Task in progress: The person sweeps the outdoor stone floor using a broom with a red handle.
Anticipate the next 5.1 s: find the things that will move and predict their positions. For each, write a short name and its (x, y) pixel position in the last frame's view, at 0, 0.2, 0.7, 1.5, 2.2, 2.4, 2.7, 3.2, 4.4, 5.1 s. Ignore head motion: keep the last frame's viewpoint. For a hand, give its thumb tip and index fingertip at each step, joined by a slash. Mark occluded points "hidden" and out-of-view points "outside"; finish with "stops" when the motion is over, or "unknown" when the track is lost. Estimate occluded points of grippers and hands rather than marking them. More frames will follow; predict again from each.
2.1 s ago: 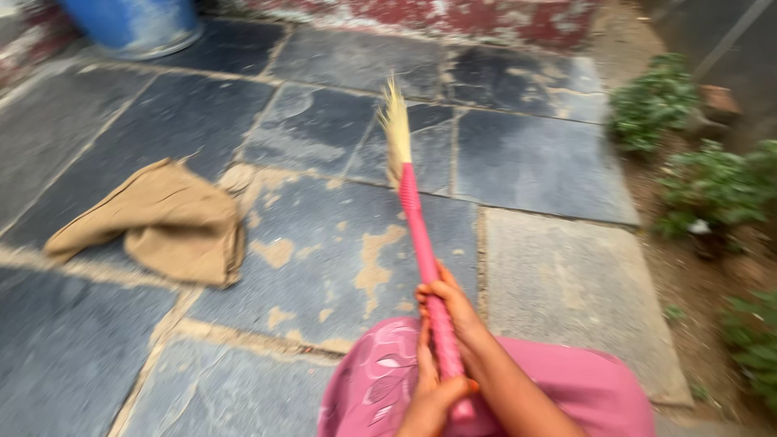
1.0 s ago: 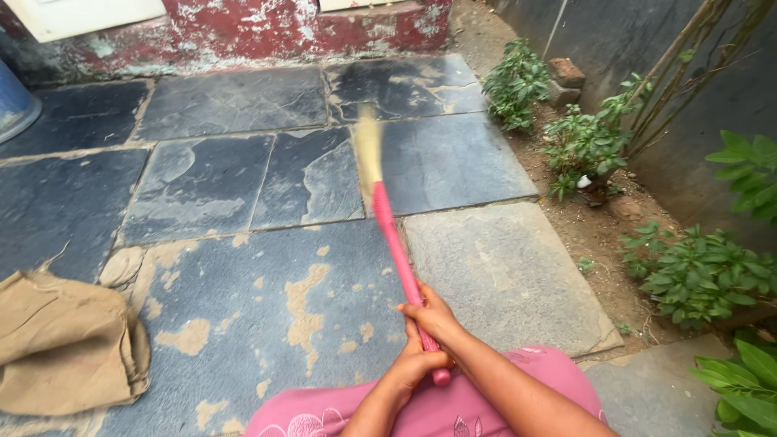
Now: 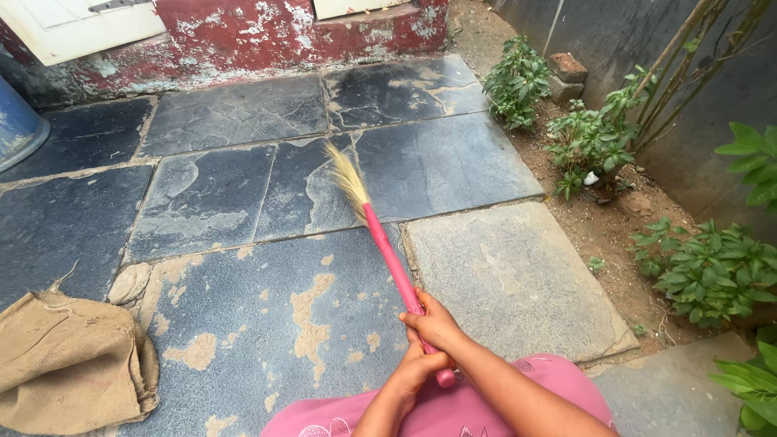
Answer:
grass broom with pink-red handle: (386, 246) (407, 260) (397, 253) (415, 263) (399, 252) (371, 273) (375, 273) (394, 259) (374, 266) (406, 254)
left hand: (449, 357)/(407, 315) (444, 353)/(427, 316) (441, 356)/(410, 314) (442, 356)/(417, 313) (408, 314)/(375, 302) (413, 315)/(385, 304) (423, 318)/(392, 302) (430, 329)/(410, 293) (420, 326)/(409, 307) (430, 332)/(424, 310)
right hand: (401, 314)/(415, 286) (408, 314)/(418, 296) (403, 313)/(418, 289) (412, 318)/(423, 298) (401, 315)/(416, 291) (396, 326)/(401, 305) (400, 319)/(400, 306) (402, 326)/(400, 302) (400, 323)/(387, 302) (411, 328)/(413, 291)

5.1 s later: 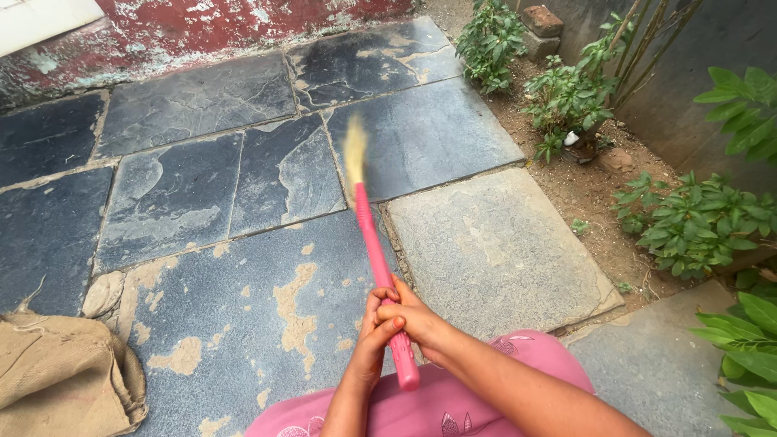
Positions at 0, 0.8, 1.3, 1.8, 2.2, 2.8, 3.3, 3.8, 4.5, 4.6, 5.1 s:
grass broom with pink-red handle: (371, 239) (375, 244) (357, 252) (358, 254) (354, 252) (339, 255) (370, 247) (326, 270) (350, 257) (338, 267) (332, 270)
left hand: (400, 320)/(395, 296) (397, 324)/(392, 300) (390, 320)/(387, 299) (392, 309)/(385, 284) (382, 317)/(367, 279) (381, 314)/(367, 326) (402, 325)/(381, 335) (418, 367)/(394, 372) (412, 359)/(387, 365) (421, 354)/(392, 359) (422, 346)/(391, 354)
right hand: (382, 316)/(384, 276) (379, 316)/(390, 278) (376, 313)/(384, 285) (376, 303)/(372, 290) (368, 285)/(363, 276) (343, 316)/(338, 291) (369, 292)/(365, 277) (340, 324)/(345, 305) (353, 301)/(357, 287) (347, 310)/(349, 289) (341, 311)/(344, 285)

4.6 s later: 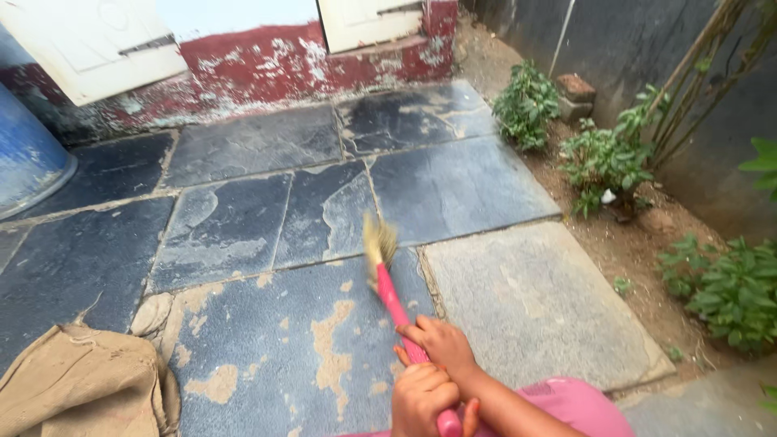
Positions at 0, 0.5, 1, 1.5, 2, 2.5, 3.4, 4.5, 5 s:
grass broom with pink-red handle: (395, 306) (389, 309) (381, 304) (378, 308) (382, 313) (341, 314) (406, 290) (404, 291) (392, 307)
left hand: (476, 402)/(446, 404) (477, 395)/(445, 399) (445, 382)/(422, 391) (442, 374)/(425, 383) (446, 381)/(428, 388) (512, 392)/(480, 400) (491, 434)/(460, 428) (515, 429)/(482, 434) (509, 395)/(482, 398)
right hand: (397, 351)/(400, 330) (392, 351)/(396, 325) (380, 350)/(382, 323) (389, 350)/(383, 321) (391, 354)/(389, 329) (370, 349)/(371, 320) (415, 316)/(412, 299) (405, 324)/(416, 305) (429, 349)/(419, 313)

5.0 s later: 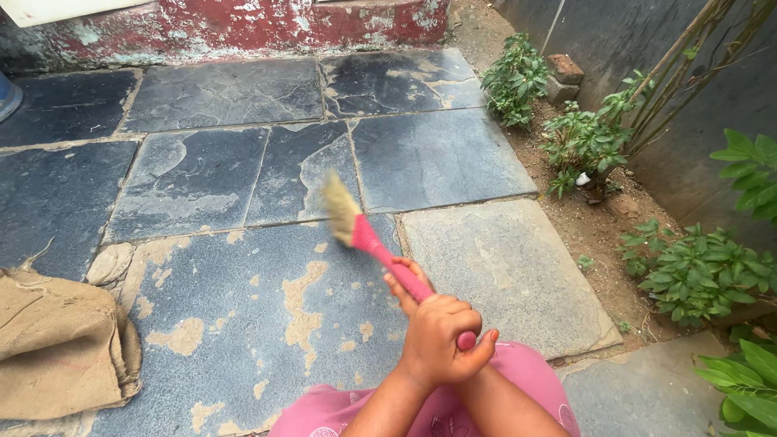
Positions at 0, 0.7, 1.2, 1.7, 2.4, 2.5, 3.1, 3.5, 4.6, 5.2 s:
grass broom with pink-red handle: (381, 254) (377, 243) (394, 244) (357, 256) (356, 251) (360, 250) (365, 252) stops
left hand: (493, 338)/(466, 340) (489, 355)/(461, 362) (463, 346)/(453, 338) (446, 344)/(449, 332) (440, 307)/(426, 305) (441, 305)/(433, 286) (442, 302)/(440, 283) (443, 299)/(438, 292) (403, 323)/(408, 265) (404, 314)/(401, 268)
right hand: (414, 297)/(405, 264) (377, 277)/(384, 259) (403, 277)/(408, 252) (374, 285)/(374, 264) (372, 313)/(370, 305) (381, 308)/(370, 301) (379, 306)/(375, 290) (379, 301)/(383, 285) (370, 305)/(372, 276) (369, 301)/(370, 283)

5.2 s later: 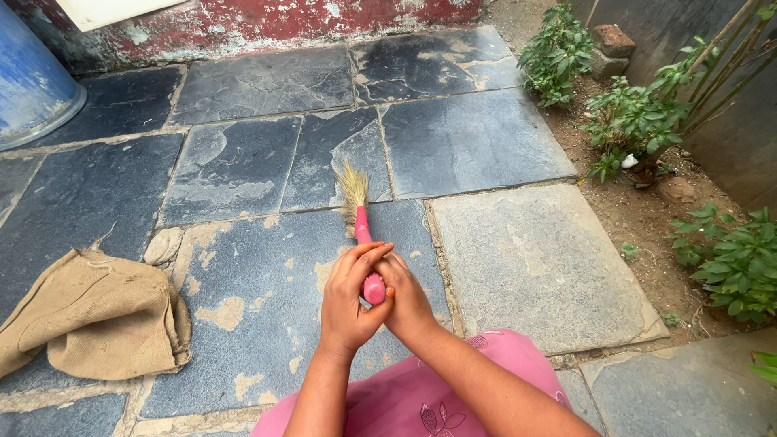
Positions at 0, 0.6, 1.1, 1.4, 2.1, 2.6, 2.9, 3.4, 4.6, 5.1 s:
grass broom with pink-red handle: (363, 233) (359, 234) (363, 232) (377, 220) (363, 218) (342, 235) (356, 227) (360, 234) (365, 224) (365, 230)
left hand: (392, 292)/(389, 248) (399, 287)/(391, 256) (419, 295)/(402, 295) (423, 294)/(397, 299) (426, 295)/(396, 303) (428, 308)/(398, 316) (424, 291)/(397, 298) (422, 310)/(396, 318) (426, 317)/(402, 324) (423, 311)/(398, 319)
right hand: (365, 281)/(367, 263) (360, 286)/(363, 271) (365, 273)/(360, 267) (366, 266)/(373, 259) (357, 269)/(366, 259) (344, 287)/(354, 271) (353, 274)/(363, 259) (353, 286)/(359, 275) (360, 283)/(362, 269) (361, 285)/(368, 275)

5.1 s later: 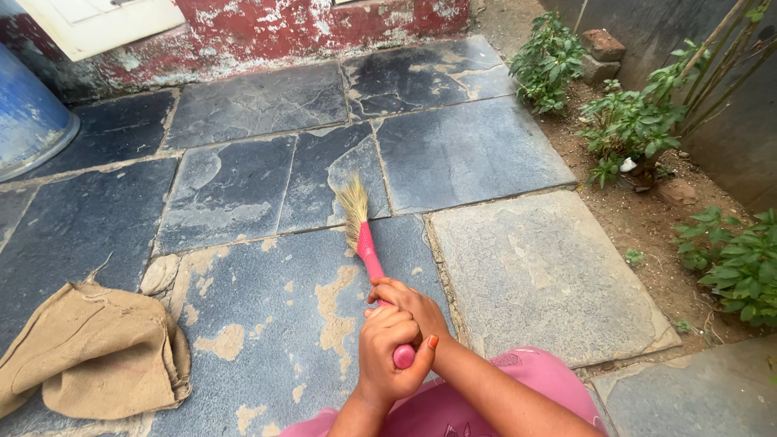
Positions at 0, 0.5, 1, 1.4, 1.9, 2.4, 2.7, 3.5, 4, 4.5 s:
grass broom with pink-red handle: (370, 257) (364, 243) (367, 247) (364, 265) (367, 267) (370, 265) (368, 257) (359, 261) (414, 256) (403, 265)
left hand: (435, 342)/(409, 351) (447, 353)/(423, 359) (446, 356)/(422, 360) (443, 346)/(420, 355) (449, 342)/(427, 349) (458, 348)/(431, 350) (443, 329)/(436, 314) (411, 324)/(404, 299) (388, 318)/(374, 324) (394, 333)/(378, 336)
right hand: (368, 315)/(375, 303) (368, 308)/(377, 297) (370, 310)/(380, 300) (367, 318)/(375, 309) (373, 319)/(378, 300) (385, 317)/(383, 298) (384, 301)/(380, 285) (365, 315)/(363, 299) (359, 304)/(365, 288) (357, 332)/(360, 314)

